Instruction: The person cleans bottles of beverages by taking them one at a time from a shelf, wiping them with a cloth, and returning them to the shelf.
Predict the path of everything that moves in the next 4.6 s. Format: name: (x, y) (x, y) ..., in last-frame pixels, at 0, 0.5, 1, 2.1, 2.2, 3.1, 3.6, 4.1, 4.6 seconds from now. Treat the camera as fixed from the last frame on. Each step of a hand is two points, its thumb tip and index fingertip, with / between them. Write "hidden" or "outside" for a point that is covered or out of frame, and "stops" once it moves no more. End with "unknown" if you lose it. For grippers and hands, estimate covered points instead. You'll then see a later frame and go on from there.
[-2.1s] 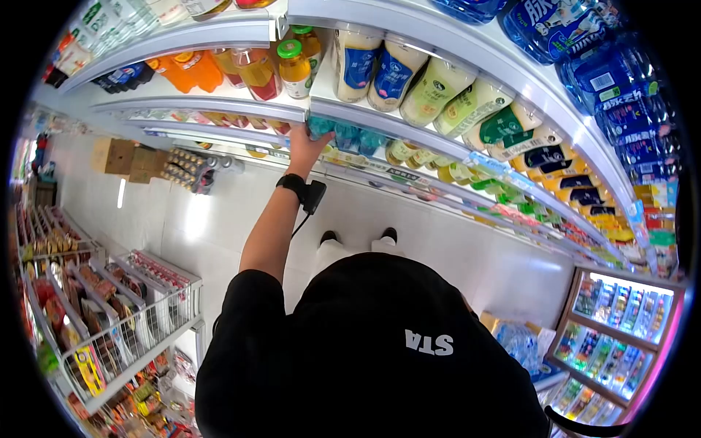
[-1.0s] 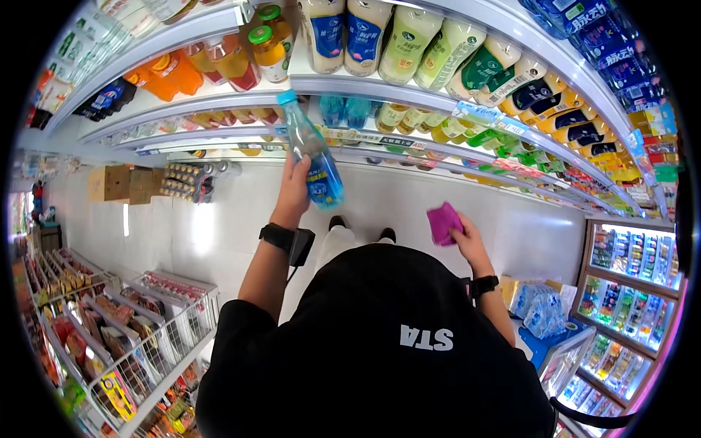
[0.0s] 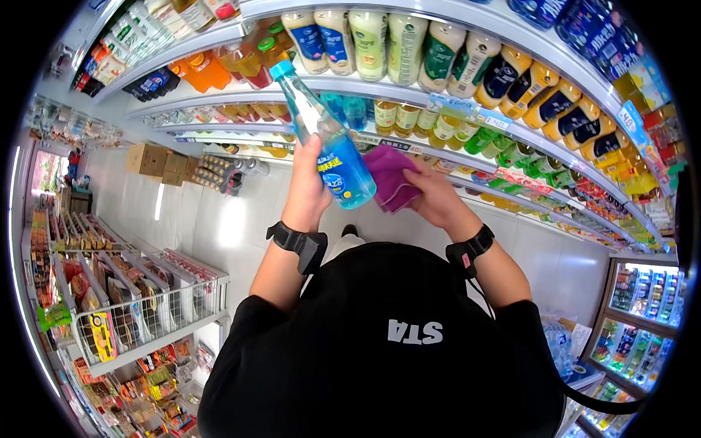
blue drink bottle with teal cap: (325, 138) (345, 127) (333, 138) (296, 150) (282, 138) (293, 110) (299, 104) stops
purple cloth: (390, 177) (371, 159) (344, 129) (321, 177) (333, 185) (390, 202) (389, 197) stops
left hand: (305, 130)/(335, 121) (334, 124)/(335, 106) (302, 119)/(336, 110) (278, 142)/(310, 127) (273, 136)/(295, 119) (305, 126)/(299, 107) (317, 117)/(304, 104) stops
right hand: (406, 168)/(388, 154) (392, 179)/(368, 155) (371, 143)/(343, 116) (352, 185)/(318, 184) (357, 190)/(330, 190) (401, 202)/(392, 188) (401, 195)/(390, 182) stops

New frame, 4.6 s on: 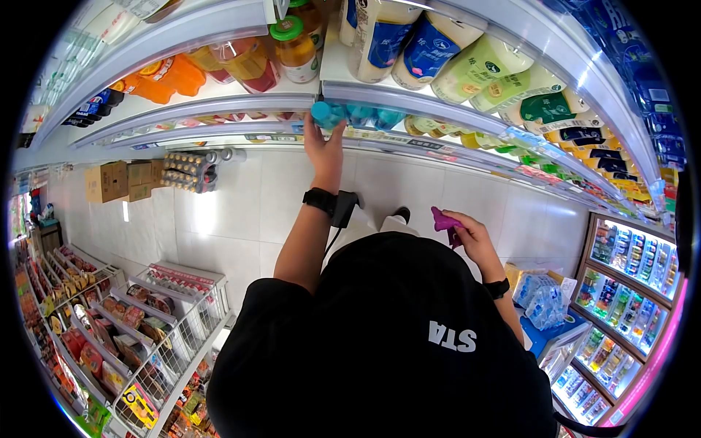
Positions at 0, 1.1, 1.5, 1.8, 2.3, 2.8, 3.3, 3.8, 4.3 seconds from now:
purple cloth: (446, 223) (444, 225) (447, 225) (449, 224) (455, 222) (461, 225) (459, 224) (450, 183) (488, 253)
blue drink bottle with teal cap: (360, 115) (360, 115) (360, 115) (360, 115) (360, 115) (357, 117) (362, 126) (386, 179) (436, 226)
left hand: (345, 119)/(318, 104) (341, 110)/(329, 103) (344, 108)/(324, 100) (347, 111)/(325, 107) (374, 118)/(349, 98) (376, 119)/(356, 105) (381, 135)/(380, 117) (359, 144)/(377, 141) (392, 217)/(423, 187)

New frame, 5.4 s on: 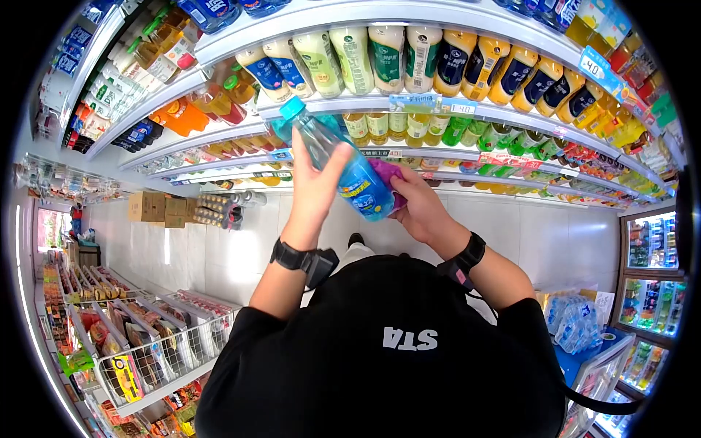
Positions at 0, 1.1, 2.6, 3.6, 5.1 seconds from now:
purple cloth: (389, 181) (375, 201) (404, 211) (408, 212) (339, 174)
blue drink bottle with teal cap: (338, 160) (311, 174) (302, 129) stops
blue drink bottle with teal cap: (332, 123) (332, 123) (332, 123) (324, 129) (284, 144)
left hand: (320, 130)/(315, 105) (311, 162)/(289, 134) (312, 127)/(300, 119) (331, 122)/(316, 112) (231, 115)/(258, 111)
right hand: (390, 174)/(376, 163) (379, 187)/(361, 183) (418, 203)/(411, 198) (422, 206)/(416, 199) (366, 187)/(341, 181)

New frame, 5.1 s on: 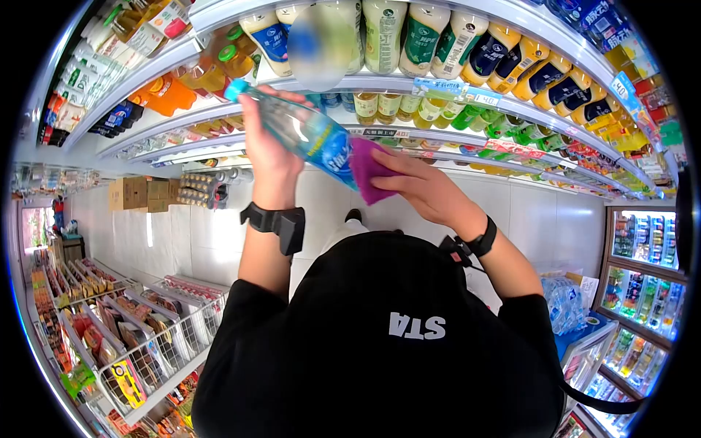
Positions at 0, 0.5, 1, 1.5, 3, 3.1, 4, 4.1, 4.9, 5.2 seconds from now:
purple cloth: (371, 170) (403, 166) (420, 124) (392, 175) (410, 200) (418, 201) (428, 213) (426, 211) (432, 216) (433, 220)
blue drink bottle with teal cap: (302, 130) (363, 138) (359, 140) (311, 126) (301, 133) (313, 132) (330, 106) stops
left hand: (240, 95)/(274, 90) (321, 81)/(346, 66) (334, 101)/(342, 77) (255, 107)/(296, 83) (311, 122)/(297, 107) (329, 129)/(312, 111) (344, 110)/(325, 93) (346, 107)/(324, 92) (381, 107)/(359, 93) (378, 104)/(361, 88)
right hand: (400, 185)/(376, 179) (404, 155)/(386, 143) (427, 135)/(409, 112) (411, 195)/(390, 184) (422, 201)/(406, 190) (427, 198)/(416, 188) (439, 209)/(429, 199) (437, 206)/(427, 196) (443, 213)/(434, 203) (443, 218)/(436, 206)

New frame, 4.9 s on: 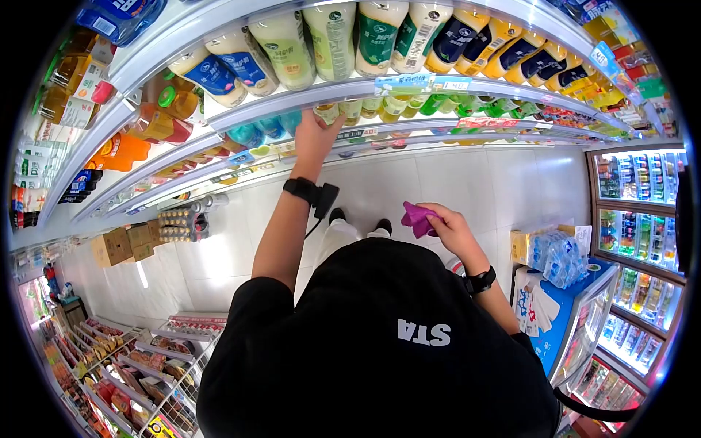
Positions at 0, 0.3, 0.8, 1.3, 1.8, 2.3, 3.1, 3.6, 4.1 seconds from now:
purple cloth: (418, 219) (420, 222) (423, 217) (327, 140) (394, 210) (399, 230) (390, 207) (327, 117) (418, 168)
yellow tea bottle with white cap: (325, 113) (323, 112) (323, 130) (350, 183) (322, 177) (348, 181) (319, 153) (330, 156) (302, 152)
left hand: (343, 114)/(317, 103) (340, 110)/(318, 96) (343, 134)/(317, 114) (289, 131)/(334, 109) (229, 167)/(305, 123) (303, 173)/(353, 145) (252, 146)/(290, 102) (284, 133)/(324, 109) (320, 158)/(290, 130)
right hand: (429, 214)/(418, 205) (430, 218)/(421, 207) (434, 212)/(424, 203) (365, 162)/(332, 148) (395, 190)/(366, 181) (418, 239)/(401, 234) (384, 190)/(364, 171) (344, 137)/(315, 109) (424, 168)/(410, 154)

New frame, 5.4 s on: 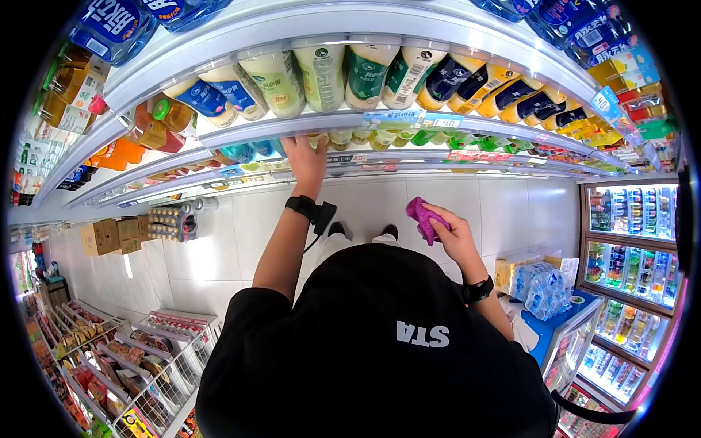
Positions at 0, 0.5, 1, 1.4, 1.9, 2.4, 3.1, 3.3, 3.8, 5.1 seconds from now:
purple cloth: (425, 219) (433, 220) (443, 220) (441, 220) (416, 174) (439, 193) (469, 215) (516, 159) (457, 201) (449, 217)
yellow tea bottle with white cap: (340, 138) (344, 136) (349, 141) (348, 147) (398, 185) (426, 170) (451, 193) (471, 207) (428, 188) (351, 157)
left hand: (323, 136)/(302, 117) (358, 133)/(344, 127) (363, 141)/(349, 134) (360, 148)/(348, 139) (394, 169)/(378, 150) (410, 146)/(381, 99) (430, 202)/(436, 159) (468, 204)/(461, 160) (390, 174)/(425, 151) (358, 161)/(350, 140)
right hand: (431, 218)/(424, 204) (440, 219)/(433, 203) (448, 220)/(443, 204) (447, 218)/(441, 205) (426, 197)/(415, 169) (443, 174)/(415, 161) (475, 234)/(466, 237) (509, 185)/(508, 159) (469, 203)/(457, 191) (454, 216)/(445, 207)

